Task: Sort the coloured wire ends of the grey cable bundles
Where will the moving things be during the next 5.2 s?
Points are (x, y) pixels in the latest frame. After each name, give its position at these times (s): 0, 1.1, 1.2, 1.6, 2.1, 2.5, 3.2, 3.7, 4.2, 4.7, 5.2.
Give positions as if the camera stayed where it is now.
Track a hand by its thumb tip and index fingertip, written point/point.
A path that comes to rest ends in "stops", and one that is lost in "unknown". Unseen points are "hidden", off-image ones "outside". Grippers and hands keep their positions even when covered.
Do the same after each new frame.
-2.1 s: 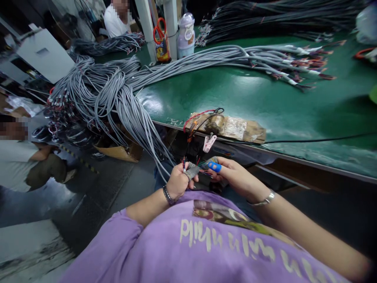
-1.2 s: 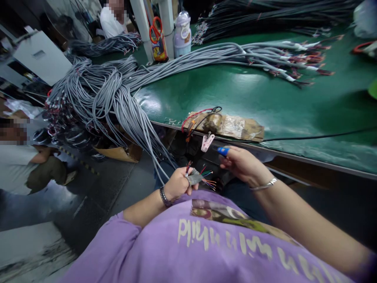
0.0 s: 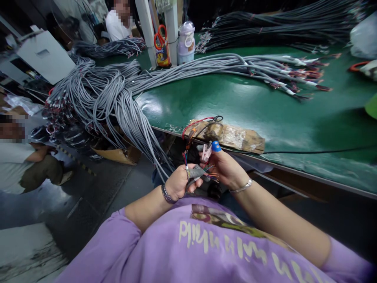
grey cable with coloured wire ends: (187, 167) (187, 168) (187, 168) (184, 169) (185, 169) (186, 169) (186, 174) (192, 175) (186, 173) (189, 168) (191, 168)
left hand: (204, 170)/(203, 176) (204, 169)/(201, 176) (204, 169)/(201, 176) (200, 169)/(200, 175) (201, 167)/(202, 173) (202, 167)/(204, 172) (202, 171)/(200, 179) (209, 178)/(203, 188) (199, 170)/(198, 178) (205, 164)/(203, 172) (205, 164)/(204, 173)
right hand: (212, 141)/(203, 152) (213, 139)/(202, 149) (215, 139)/(203, 150) (210, 144)/(203, 150) (212, 141)/(202, 149) (211, 143)/(202, 149) (216, 152)/(202, 162) (202, 174)/(206, 177) (204, 170)/(208, 173) (210, 141)/(207, 156) (211, 144)/(203, 152)

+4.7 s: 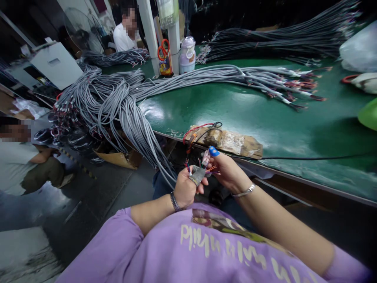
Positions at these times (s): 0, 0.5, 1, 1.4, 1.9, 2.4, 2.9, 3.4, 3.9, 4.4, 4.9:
left hand: (205, 168)/(203, 176) (206, 168)/(205, 177) (205, 172)/(203, 181) (199, 169)/(200, 178) (200, 168)/(200, 178) (199, 172)/(197, 181) (207, 181)/(202, 188) (201, 173)/(199, 180) (205, 167)/(202, 175) (209, 171)/(201, 180) (206, 172)/(201, 179)
right hand: (211, 146)/(207, 160) (211, 149)/(203, 156) (216, 146)/(206, 154) (214, 147)/(204, 158) (212, 147)/(204, 155) (212, 156)/(204, 164) (199, 176)/(201, 179) (215, 151)/(211, 160) (215, 146)/(203, 158) stops

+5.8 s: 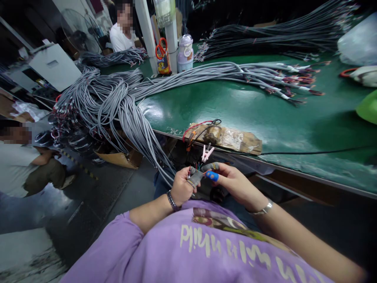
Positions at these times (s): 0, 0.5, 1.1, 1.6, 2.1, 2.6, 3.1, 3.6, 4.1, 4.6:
left hand: (202, 175)/(197, 179) (209, 181)/(200, 184) (201, 173)/(197, 179) (211, 185)/(203, 186) (208, 180)/(202, 186) (207, 181)/(201, 186) (205, 172)/(204, 179) (206, 167)/(205, 175) (205, 171)/(204, 178) (205, 166)/(203, 174)
right hand: (206, 175)/(205, 172) (201, 175)/(204, 175) (202, 168)/(202, 170) (199, 176)/(204, 171) (202, 170)/(206, 166) (199, 171)/(202, 174) (218, 147)/(208, 158) (213, 141)/(203, 151) stops

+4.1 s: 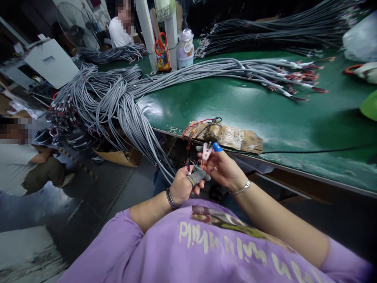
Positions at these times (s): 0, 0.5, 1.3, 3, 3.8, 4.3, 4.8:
grey cable with coloured wire ends: (189, 171) (191, 167) (192, 167) (190, 167) (193, 172) (194, 177) (186, 173)
left hand: (204, 170)/(203, 177) (205, 165)/(202, 173) (207, 166)/(203, 173) (205, 166)/(202, 173) (206, 176)/(201, 182) (212, 181)/(204, 187) (199, 171)/(199, 178)
right hand: (213, 141)/(203, 151) (211, 142)/(203, 151) (212, 143)/(202, 153) (216, 140)/(204, 153) (204, 171)/(203, 171) (201, 174)/(203, 177) (203, 168)/(206, 173)

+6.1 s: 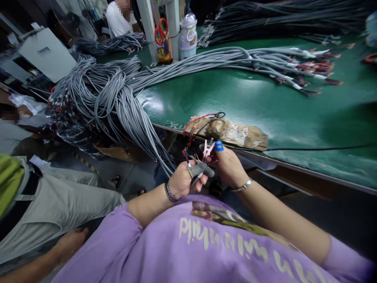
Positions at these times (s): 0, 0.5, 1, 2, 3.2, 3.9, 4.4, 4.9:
grey cable with coloured wire ends: (189, 164) (190, 165) (189, 165) (187, 166) (187, 171) stops
left hand: (207, 163)/(208, 173) (207, 165)/(207, 176) (206, 163)/(208, 173) (202, 163)/(205, 173) (202, 169)/(203, 177) (207, 171)/(202, 181) (204, 171)/(199, 180) (203, 172)/(200, 179)
right hand: (216, 140)/(206, 153) (216, 137)/(204, 148) (217, 138)/(204, 149) (212, 138)/(206, 149) (214, 158)/(203, 162) (201, 167)/(204, 170) (203, 167)/(204, 170) (205, 163)/(205, 166)

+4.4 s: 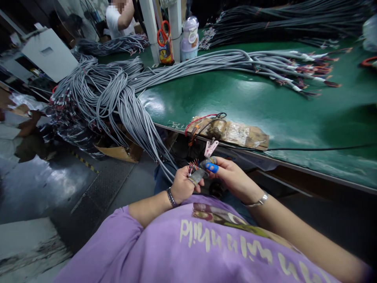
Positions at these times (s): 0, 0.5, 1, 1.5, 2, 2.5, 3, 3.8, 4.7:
grey cable with coloured wire ends: (191, 171) (191, 170) (191, 163) (191, 164) (192, 165) (192, 167) (191, 169) (186, 172) (192, 167)
left hand: (206, 171)/(201, 179) (205, 171)/(201, 178) (207, 160)/(206, 170) (207, 164)/(207, 173) (206, 162)/(207, 170) (206, 165)/(206, 171) (204, 167)/(202, 173) (202, 175)/(203, 173) (206, 167)/(207, 164)
right hand: (205, 167)/(206, 170) (206, 163)/(206, 166) (216, 136)/(208, 147) (218, 134)/(207, 147) (216, 135)/(206, 146) (222, 135)/(206, 146) (206, 164)/(208, 167) (206, 161)/(208, 165) (217, 137)/(207, 147)

